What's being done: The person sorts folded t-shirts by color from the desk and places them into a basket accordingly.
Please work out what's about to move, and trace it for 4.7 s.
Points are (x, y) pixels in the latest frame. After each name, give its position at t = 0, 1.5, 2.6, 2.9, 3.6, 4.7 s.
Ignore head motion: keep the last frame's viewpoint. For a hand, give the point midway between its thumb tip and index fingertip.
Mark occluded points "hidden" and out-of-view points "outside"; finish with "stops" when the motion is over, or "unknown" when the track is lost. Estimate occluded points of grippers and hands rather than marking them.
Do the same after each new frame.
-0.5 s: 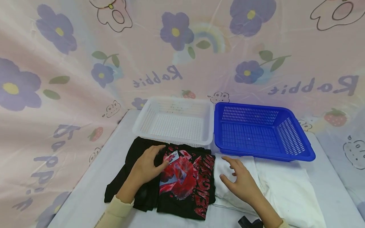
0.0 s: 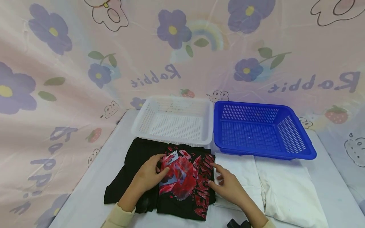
left hand: (168, 163) (170, 170) (176, 174) stops
right hand: (211, 174) (203, 174) (196, 178) (196, 179) (198, 179) (205, 179)

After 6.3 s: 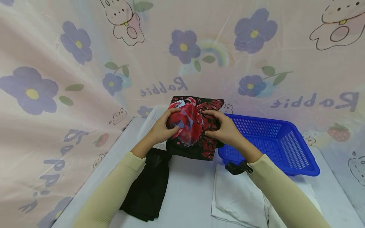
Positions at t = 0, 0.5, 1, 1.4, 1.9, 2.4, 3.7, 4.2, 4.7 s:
black t-shirt with red print: (194, 127) (190, 121) (187, 124) (185, 127) (183, 129) (183, 130) (185, 133) stops
left hand: (181, 119) (179, 115) (175, 119) (174, 123) (173, 127) (173, 129) (167, 127) (160, 140) (140, 159)
right hand: (205, 123) (199, 118) (195, 123) (193, 128) (191, 131) (193, 135) (194, 136) (188, 152) (179, 167)

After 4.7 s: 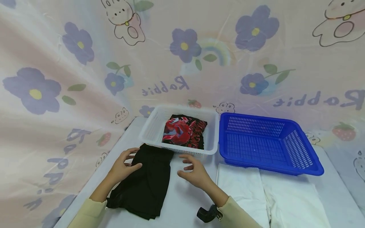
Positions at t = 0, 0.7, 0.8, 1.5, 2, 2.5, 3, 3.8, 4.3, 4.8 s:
plain black t-shirt: (144, 181) (144, 181) (144, 181) (144, 181) (145, 183) (147, 184) (148, 184) (159, 156) (173, 125) (181, 125)
left hand: (141, 157) (134, 170) (134, 171) (137, 177) (141, 177) (143, 175) (142, 171) (150, 140) (166, 113) (176, 114)
right hand: (180, 165) (167, 177) (167, 177) (160, 179) (157, 179) (157, 179) (158, 175) (171, 144) (186, 116) (193, 115)

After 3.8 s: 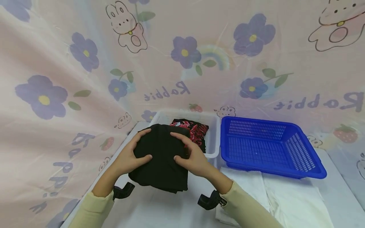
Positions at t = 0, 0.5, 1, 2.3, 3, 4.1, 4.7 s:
plain black t-shirt: (161, 158) (176, 128) (183, 128) (184, 133) stops
left hand: (152, 143) (168, 116) (177, 117) (177, 131) (173, 128) (194, 140) (220, 172)
right hand: (173, 147) (187, 119) (194, 118) (196, 135) (200, 133) (231, 146) (257, 175)

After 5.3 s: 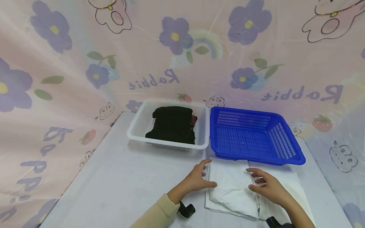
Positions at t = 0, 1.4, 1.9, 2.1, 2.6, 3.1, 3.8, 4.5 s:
white folded t-shirt: (232, 187) (228, 186) (227, 186) (225, 188) (232, 188) (242, 172) (251, 133) (250, 128)
left hand: (216, 174) (218, 182) (217, 183) (216, 182) (222, 188) (229, 172) (237, 136) (239, 127)
right hand: (250, 179) (239, 185) (235, 187) (233, 188) (243, 187) (256, 173) (265, 134) (264, 127)

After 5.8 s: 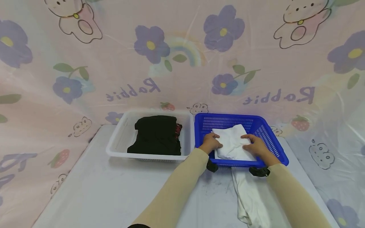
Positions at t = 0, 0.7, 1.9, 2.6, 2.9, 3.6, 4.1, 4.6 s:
white folded t-shirt: (233, 143) (223, 151) stops
off-white folded t-shirt: (262, 202) (262, 202) (262, 202) (264, 205) (264, 205) (268, 207) (275, 203) (256, 171)
left hand: (223, 143) (227, 143) (245, 181) (251, 193) (252, 193) (260, 202) (266, 196) (244, 157)
right hand: (245, 143) (249, 138) (287, 187) (279, 190) (278, 192) (286, 198) (298, 188) (278, 160)

